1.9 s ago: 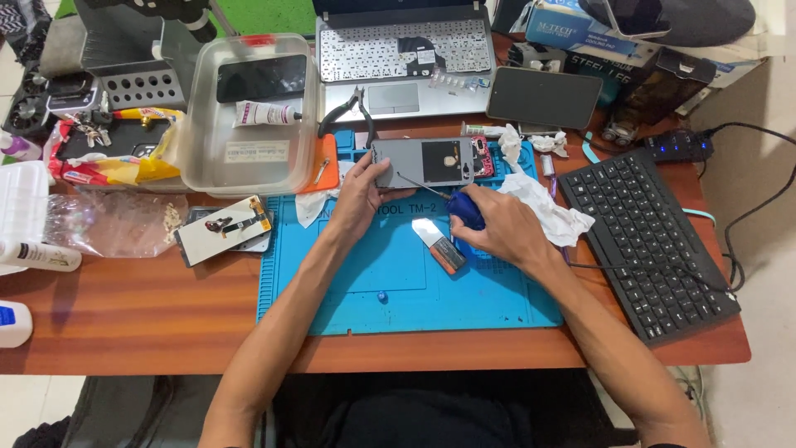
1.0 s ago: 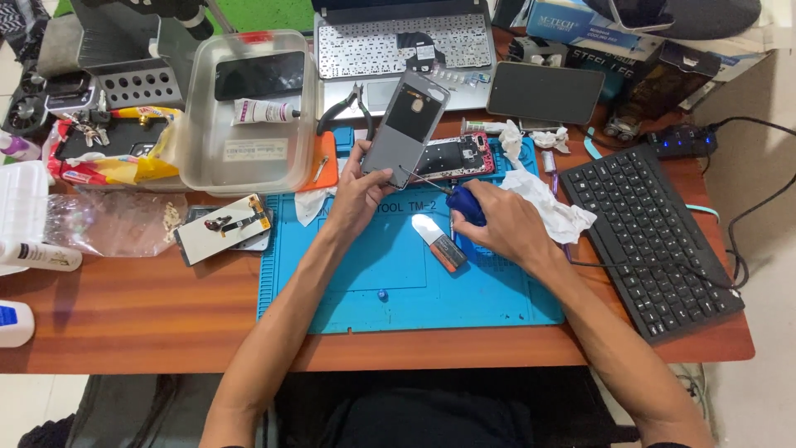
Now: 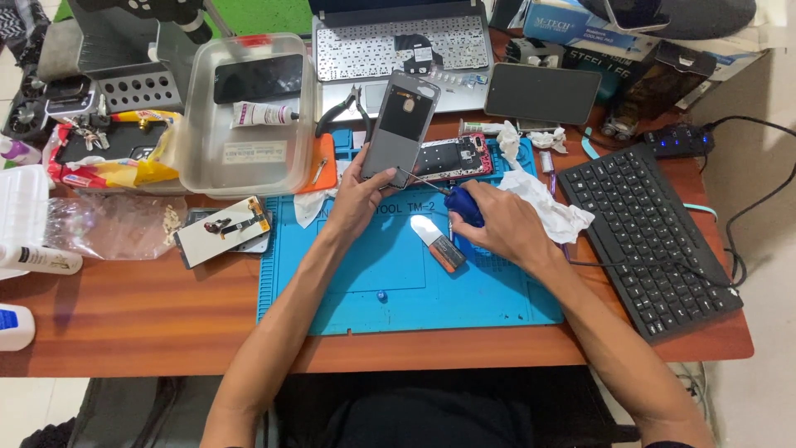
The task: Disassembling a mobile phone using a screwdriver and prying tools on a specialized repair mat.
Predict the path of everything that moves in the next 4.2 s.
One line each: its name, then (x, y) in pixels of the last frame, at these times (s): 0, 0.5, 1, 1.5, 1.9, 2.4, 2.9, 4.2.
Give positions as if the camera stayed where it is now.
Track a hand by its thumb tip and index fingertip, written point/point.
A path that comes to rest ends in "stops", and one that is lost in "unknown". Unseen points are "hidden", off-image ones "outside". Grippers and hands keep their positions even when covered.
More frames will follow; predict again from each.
gray phone back cover: (400, 129) (400, 131) (403, 131) (391, 128) (393, 125) (394, 126) (394, 126) (382, 117)

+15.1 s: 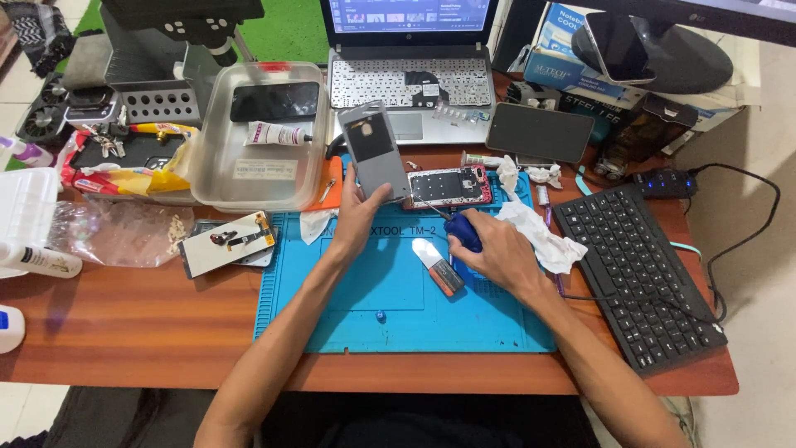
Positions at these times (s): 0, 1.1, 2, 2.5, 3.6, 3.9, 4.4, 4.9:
gray phone back cover: (374, 153) (397, 169) (398, 171) (398, 170) (430, 192) (445, 226) (449, 242) (452, 241)
blue electric rotary tool with metal rod: (463, 231) (469, 225) (469, 226) (468, 227) (478, 236) (476, 240) (475, 245) (477, 248)
left hand: (402, 182)/(360, 153) (395, 201)/(390, 161) (396, 193)/(392, 162) (396, 191)/(392, 163) (420, 221)/(422, 185) (426, 216)/(428, 178) (412, 205)/(409, 201) (405, 214)/(404, 212)
right hand: (447, 239)/(460, 218) (451, 228)/(466, 211) (452, 230)/(465, 216) (451, 232)/(465, 220) (456, 231)/(455, 221) (456, 233)/(451, 231) (456, 245)/(452, 244) (459, 251)/(453, 247)

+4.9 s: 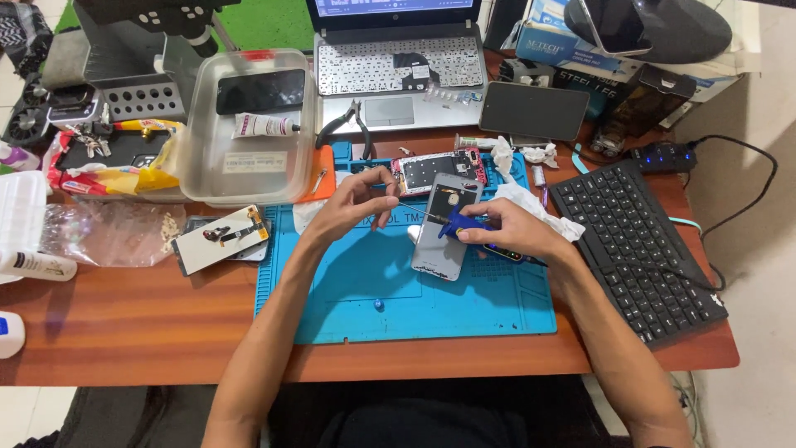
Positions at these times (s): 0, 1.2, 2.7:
gray phone back cover: (446, 227) (455, 207) (445, 213)
blue electric rotary tool with metal rod: (471, 231) (485, 212) (473, 223)
left hand: (397, 201)/(396, 199) (360, 159)/(361, 157) (423, 226)/(433, 218)
right hand: (453, 236)/(448, 232) (470, 203)/(462, 210) (458, 221)/(452, 223)

